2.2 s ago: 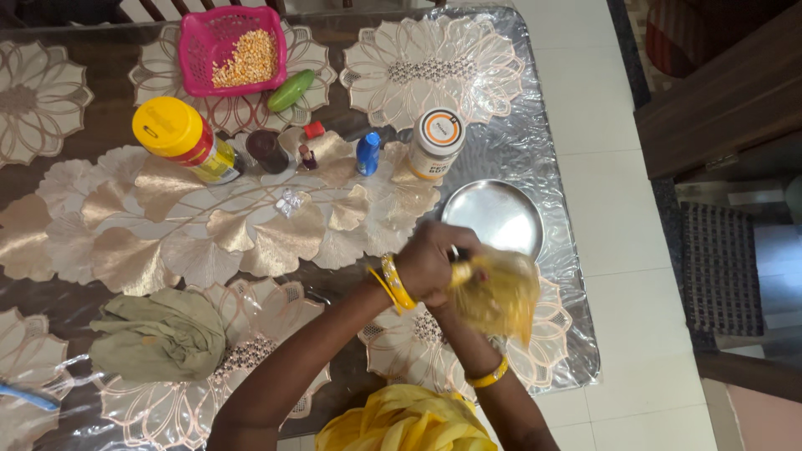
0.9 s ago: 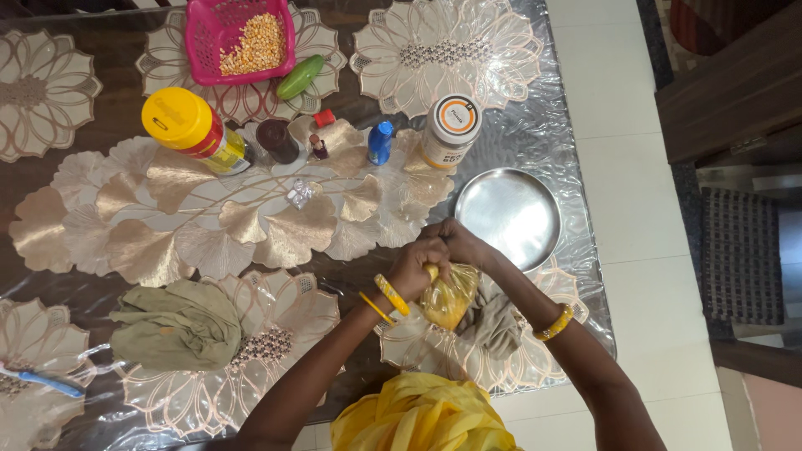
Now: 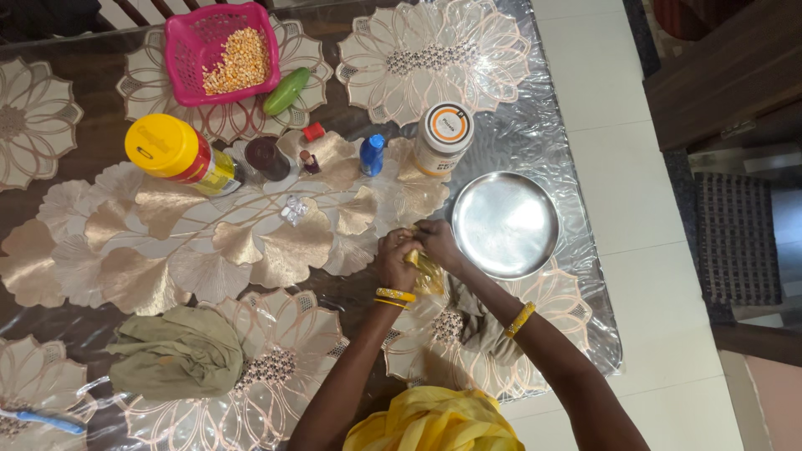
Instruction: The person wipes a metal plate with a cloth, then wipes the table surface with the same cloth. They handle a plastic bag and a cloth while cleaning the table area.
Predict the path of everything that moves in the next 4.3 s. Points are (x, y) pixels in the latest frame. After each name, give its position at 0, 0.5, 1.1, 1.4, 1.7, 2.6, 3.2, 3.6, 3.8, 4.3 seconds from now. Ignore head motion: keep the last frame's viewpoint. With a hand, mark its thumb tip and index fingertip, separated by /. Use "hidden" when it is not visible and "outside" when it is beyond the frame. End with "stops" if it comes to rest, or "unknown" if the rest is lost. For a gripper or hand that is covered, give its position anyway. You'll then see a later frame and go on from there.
plastic bag with yellow contents: (426, 272) (423, 274) (420, 246) (420, 239) (424, 236) stops
left hand: (410, 256)/(419, 248) (419, 257)/(421, 255) (415, 246)/(412, 239) (422, 243)/(426, 234) (419, 236)/(421, 232) (427, 239)/(428, 234) (430, 250)/(429, 246) (428, 238)/(431, 239) (423, 238)/(426, 242) (425, 238)/(424, 230)
right hand: (413, 232)/(414, 235) (421, 236)/(420, 236) (431, 237)/(429, 242) (433, 244)/(428, 243) (427, 256)/(426, 240) (432, 249)/(433, 249) (434, 248)/(430, 246) (432, 253)/(435, 243) (424, 251)/(429, 249) (433, 246)/(431, 251)

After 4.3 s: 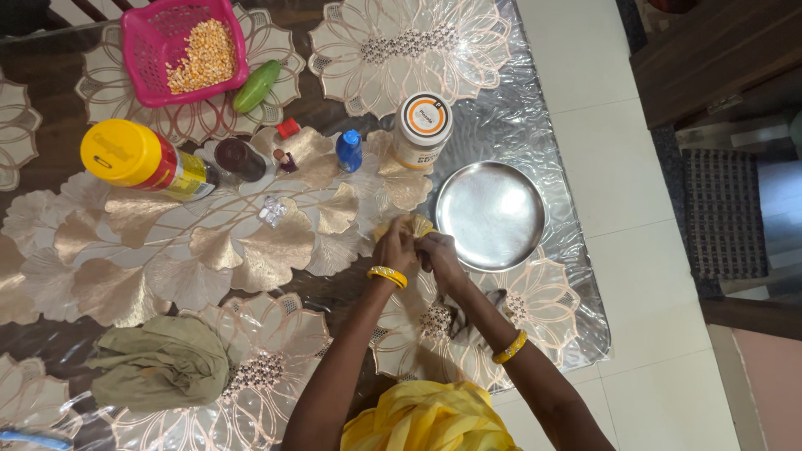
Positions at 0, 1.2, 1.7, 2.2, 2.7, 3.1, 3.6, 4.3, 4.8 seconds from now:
plastic bag with yellow contents: (411, 229) (413, 238) (504, 206) (515, 220) (515, 220) (515, 220) (515, 220) (520, 217) (523, 219)
white canister with orange-ringed lid: (421, 130) (421, 130) (421, 130) (421, 130) (446, 117) (487, 112) (494, 106) stops
blue bottle: (348, 150) (348, 150) (348, 150) (348, 150) (348, 150) (348, 150) (375, 151) (476, 153) (476, 153)
grey-brown cloth: (476, 313) (476, 313) (476, 313) (476, 313) (476, 313) (476, 313) (476, 313) (476, 313) (448, 304)
left hand: (411, 236)/(409, 227) (392, 259)/(387, 239) (413, 272)/(395, 230) (417, 276)/(395, 215) (416, 276)/(397, 212) (417, 274)/(398, 210) (420, 273)/(399, 210) (424, 274)/(403, 211) (405, 291)/(394, 268)
right hand: (419, 244)/(418, 249) (436, 232)/(438, 232) (536, 201)/(539, 204) (452, 190)/(485, 149) (433, 123)/(463, 95) (448, 108)/(486, 61) (387, 153)/(391, 148) (490, 208)/(506, 185) (468, 308)/(476, 295)

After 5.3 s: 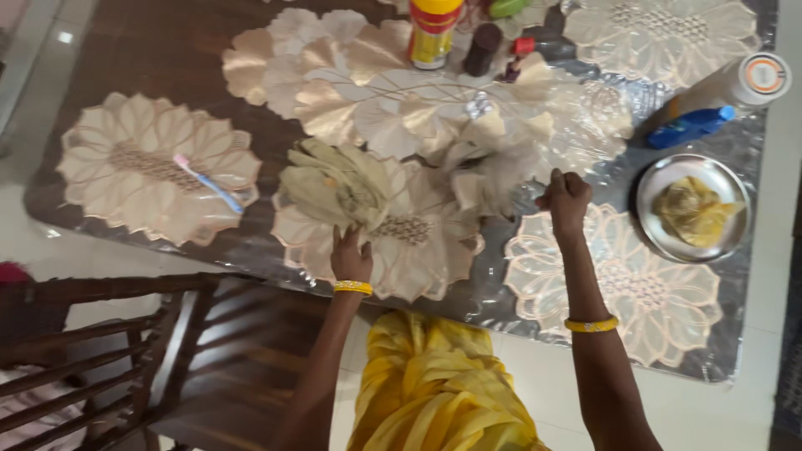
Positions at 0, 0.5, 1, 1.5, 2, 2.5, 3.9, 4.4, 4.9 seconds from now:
grey-brown cloth: (491, 173) (451, 180) (436, 182) (597, 116) (510, 126) (519, 119) (425, 133) (414, 100) (371, 129)
olive green cloth: (335, 185) (321, 181) (343, 165) (386, 112) (387, 117) (388, 114) (383, 107) (306, 182) (265, 207)
silver pill blister pack: (476, 106) (476, 106) (476, 106) (476, 106) (476, 106) (476, 106) (365, 99) (275, 187) (233, 217)
left hand: (369, 242)/(362, 224) (367, 219)/(334, 182) (365, 202)/(361, 188) (407, 142)/(402, 129) (413, 146)/(398, 119) (410, 149)/(405, 116) (367, 113)/(362, 98) (284, 194)/(274, 186) (242, 218)/(233, 214)
right hand: (554, 175)/(548, 188) (488, 183)/(511, 174) (419, 220)/(426, 189) (589, 124)/(616, 111) (502, 144)/(507, 126) (501, 132)/(502, 121) (415, 163)/(410, 149) (401, 125)/(407, 116) (375, 144)/(375, 127)

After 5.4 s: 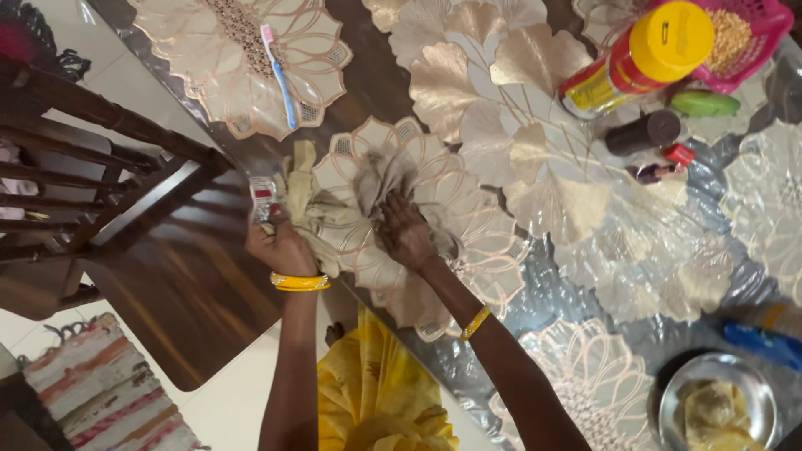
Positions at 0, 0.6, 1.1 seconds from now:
grey-brown cloth: (399, 194) (567, 256) (575, 232)
olive green cloth: (311, 210) (310, 231) (474, 137)
silver pill blister pack: (263, 198) (277, 210) (498, 135)
left hand: (280, 207)/(280, 202) (290, 217)/(292, 217) (482, 150)/(492, 127)
right hand: (385, 227)/(385, 207) (535, 257)/(549, 254) (565, 261)/(589, 245)

